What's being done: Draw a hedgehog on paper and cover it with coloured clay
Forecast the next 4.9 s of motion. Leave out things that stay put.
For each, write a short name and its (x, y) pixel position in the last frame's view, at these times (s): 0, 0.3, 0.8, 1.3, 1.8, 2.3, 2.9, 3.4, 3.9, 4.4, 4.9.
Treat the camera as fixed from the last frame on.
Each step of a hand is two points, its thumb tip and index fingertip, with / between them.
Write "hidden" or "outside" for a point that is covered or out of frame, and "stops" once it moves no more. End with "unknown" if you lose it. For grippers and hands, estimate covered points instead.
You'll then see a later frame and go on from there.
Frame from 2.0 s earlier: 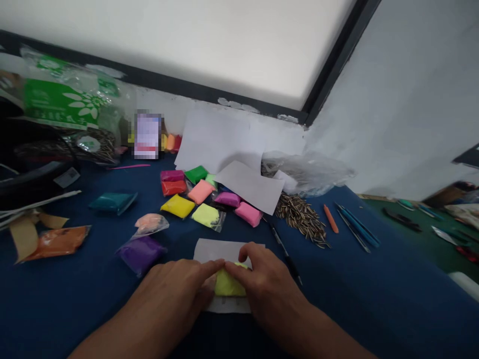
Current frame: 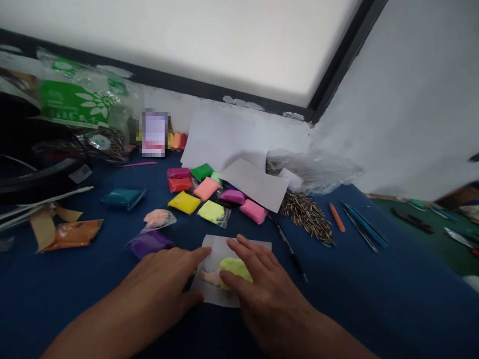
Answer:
left hand: (189, 285)/(208, 250) (190, 283)/(210, 249) (193, 282)/(213, 254) (196, 276)/(212, 256) (197, 279)/(208, 264) (197, 277)/(208, 263) (190, 286)/(210, 248) stops
right hand: (237, 296)/(217, 275) (216, 314)/(208, 278) (213, 316)/(204, 278) (208, 316)/(202, 281) (210, 297)/(201, 270) (206, 307)/(198, 272) (221, 318)/(214, 273) (215, 326)/(208, 281) (213, 328)/(206, 277) (217, 316)/(214, 273) (218, 312)/(213, 275)

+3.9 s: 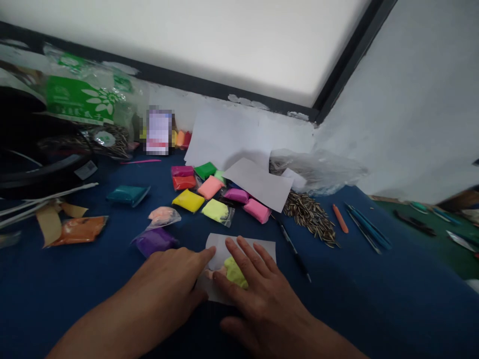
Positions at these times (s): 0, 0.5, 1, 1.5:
right hand: (218, 326)/(210, 275) (222, 314)/(219, 271) (223, 310)/(217, 274) (257, 269)/(244, 248)

